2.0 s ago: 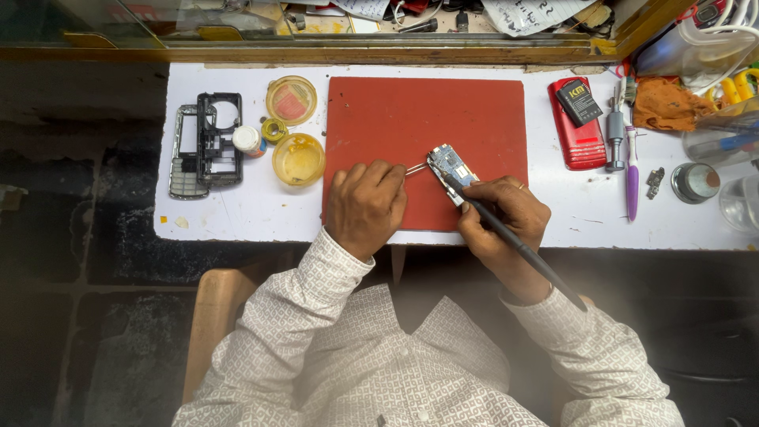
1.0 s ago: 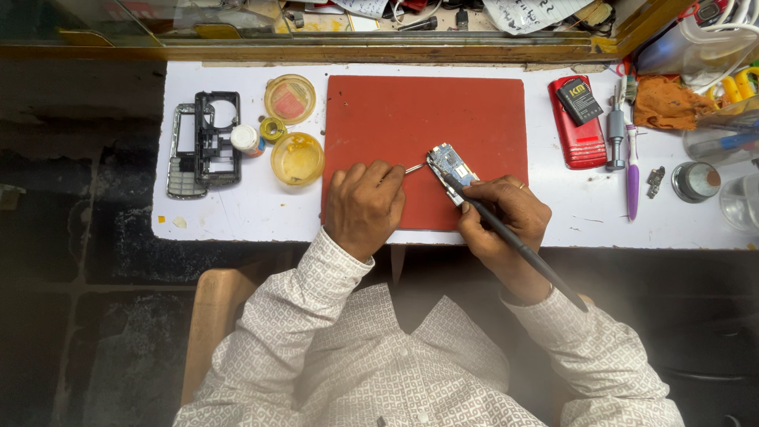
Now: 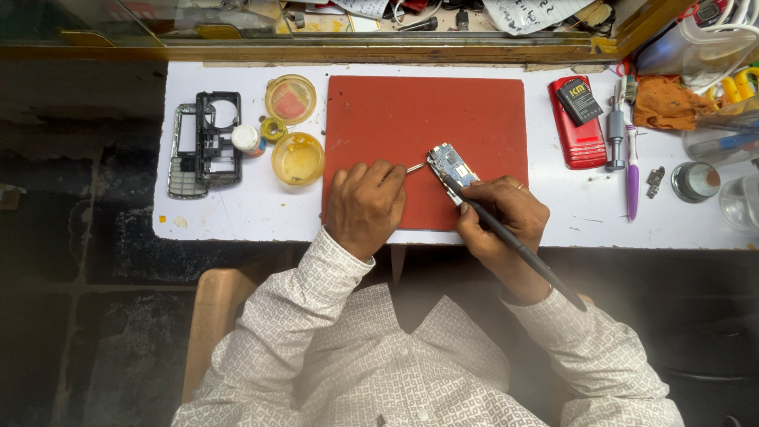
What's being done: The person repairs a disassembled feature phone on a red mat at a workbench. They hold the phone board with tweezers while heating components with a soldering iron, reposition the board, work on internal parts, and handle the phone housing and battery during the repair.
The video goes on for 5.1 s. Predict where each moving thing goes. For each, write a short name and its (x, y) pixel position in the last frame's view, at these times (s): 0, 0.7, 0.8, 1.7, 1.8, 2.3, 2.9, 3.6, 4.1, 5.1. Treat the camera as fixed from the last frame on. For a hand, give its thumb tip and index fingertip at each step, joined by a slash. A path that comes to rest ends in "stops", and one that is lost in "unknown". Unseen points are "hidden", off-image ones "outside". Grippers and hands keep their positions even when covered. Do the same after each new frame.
black soldering iron: (487, 218) (487, 218) (487, 218) (486, 218) (486, 218) (486, 217) (487, 217) (491, 216) (542, 200) (495, 206)
metal tweezers: (402, 173) (402, 173) (402, 173) (402, 173) (402, 173) (402, 173) (402, 172) (400, 173) (393, 166) (418, 150)
left hand: (398, 185)/(401, 168) (399, 185)/(402, 168) (399, 185)/(402, 168) (399, 185)/(402, 168) (399, 185)/(402, 168) (400, 185)/(402, 168) (401, 185)/(402, 168) (398, 184)/(400, 170) (394, 172)/(394, 160) (419, 161)/(407, 160)
right hand: (469, 205)/(468, 190) (469, 205)/(468, 189) (469, 205)/(468, 189) (469, 205)/(468, 189) (469, 206)/(468, 189) (469, 206)/(467, 190) (469, 205)/(468, 188) (474, 201)/(473, 187) (522, 183)/(529, 174) (463, 203)/(481, 175)

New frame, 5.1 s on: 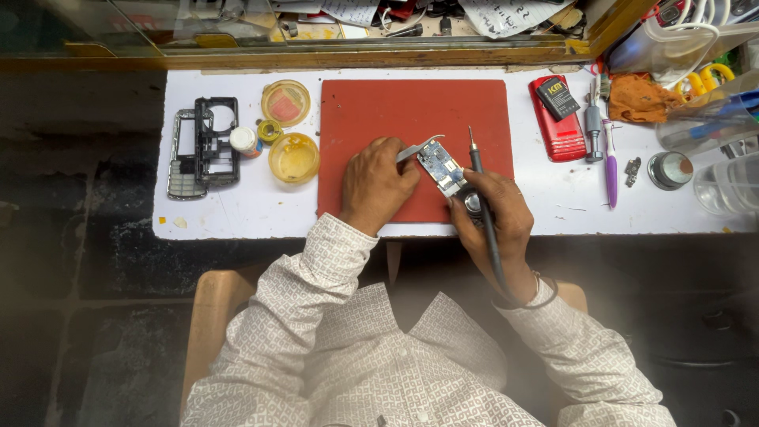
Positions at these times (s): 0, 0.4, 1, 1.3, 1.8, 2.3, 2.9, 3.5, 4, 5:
black soldering iron: (484, 202) (483, 202) (481, 206) (471, 211) stops
right hand: (454, 200)/(470, 171) (453, 198)/(469, 173) (455, 200)/(466, 181) (460, 203)/(461, 188) (455, 202)/(453, 183) stops

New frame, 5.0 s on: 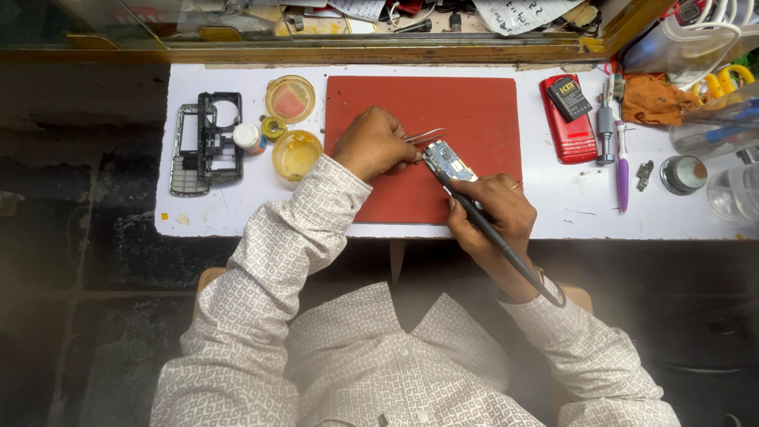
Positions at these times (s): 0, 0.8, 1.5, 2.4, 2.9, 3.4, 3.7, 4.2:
black soldering iron: (473, 213) (473, 213) (472, 212) (493, 208) (476, 212) stops
right hand: (459, 200)/(456, 181) (457, 201)/(454, 180) (455, 199)/(452, 180) (472, 195)/(471, 176) (460, 199)/(457, 179) stops

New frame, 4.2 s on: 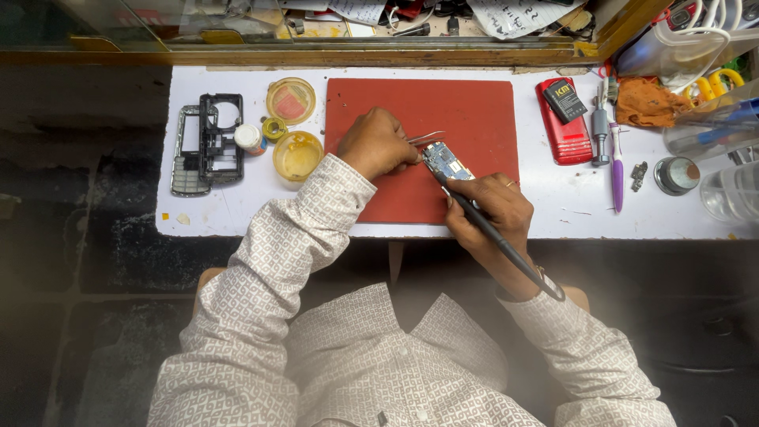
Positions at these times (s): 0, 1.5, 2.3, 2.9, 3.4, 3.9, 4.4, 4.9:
black soldering iron: (471, 212) outside outside outside hidden hidden hidden hidden
metal tweezers: (412, 141) (402, 143) (364, 135) (347, 135) (382, 133) (347, 108) (364, 122) (364, 122)
purple and white toothbrush: (617, 148) (617, 148) (617, 148) (617, 148) (617, 148) (617, 148) (616, 150) (616, 170)
left hand: (416, 157)/(401, 158) (401, 150)/(390, 158) (356, 123)/(355, 138) (333, 125)/(338, 130) (371, 127)/(369, 125) (351, 112)/(341, 98) (428, 210)/(426, 178) (461, 250)/(453, 193)
right hand: (455, 199)/(452, 181) outside outside outside unknown

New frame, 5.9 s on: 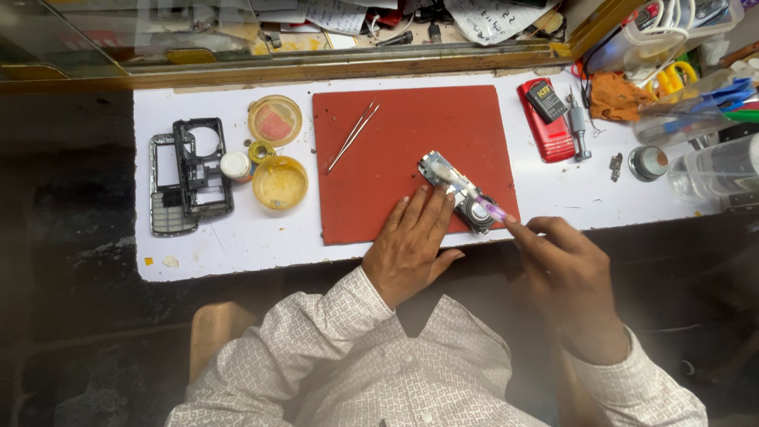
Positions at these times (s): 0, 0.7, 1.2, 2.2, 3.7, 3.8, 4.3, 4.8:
phone circuit board with screen and speaker: (457, 191) (457, 191) (457, 191) (457, 191) (482, 128) (481, 129) (481, 130) (491, 141)
purple and white toothbrush: (489, 206) (464, 195) (463, 191) (599, 138) stops
black phone housing frame: (203, 168) (203, 168) (203, 168) (203, 168) (203, 168) (200, 165) (139, 167) (431, 180)
left hand: (459, 255)/(446, 197) (457, 253)/(447, 197) (457, 253)/(447, 196) (454, 252)/(446, 195) (240, 198)/(160, 175) (238, 196)/(158, 174) (179, 205)/(113, 191) (397, 203)/(385, 152)
right hand: (514, 250)/(502, 218) (495, 228)/(479, 203) (496, 225)/(478, 197) (603, 160)/(608, 145) (504, 136)/(473, 120) (492, 141)/(472, 122) (476, 153)/(476, 128) (512, 146)/(531, 115)

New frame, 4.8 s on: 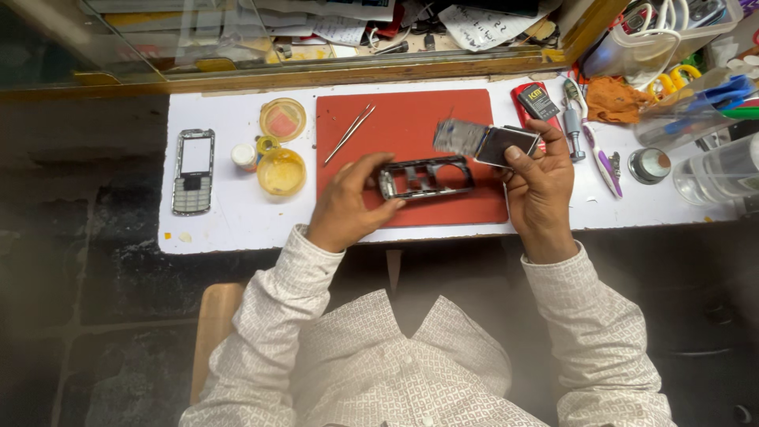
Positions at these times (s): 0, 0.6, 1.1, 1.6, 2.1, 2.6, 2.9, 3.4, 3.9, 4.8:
phone circuit board with screen and speaker: (485, 142) (476, 167) (474, 170) (488, 163) (510, 182) (536, 178) (534, 177) (503, 181) (482, 175) (464, 182)
left hand: (398, 203)/(388, 154) (394, 181)/(390, 157) (427, 181)/(427, 175) (460, 194)/(453, 189) (505, 242)/(489, 221) (447, 200)/(442, 141) (452, 201)/(448, 134) (492, 232)/(489, 191) (456, 187)/(470, 188) (410, 205)/(388, 154)
right hand: (512, 150)/(532, 121) (507, 158)/(521, 134) (507, 163)/(525, 137) (510, 168)/(519, 132) (512, 169)/(511, 144) (565, 153)/(539, 144) (561, 157)/(542, 140) (526, 165)/(533, 133) (492, 176)/(536, 118) (473, 207)/(473, 164)

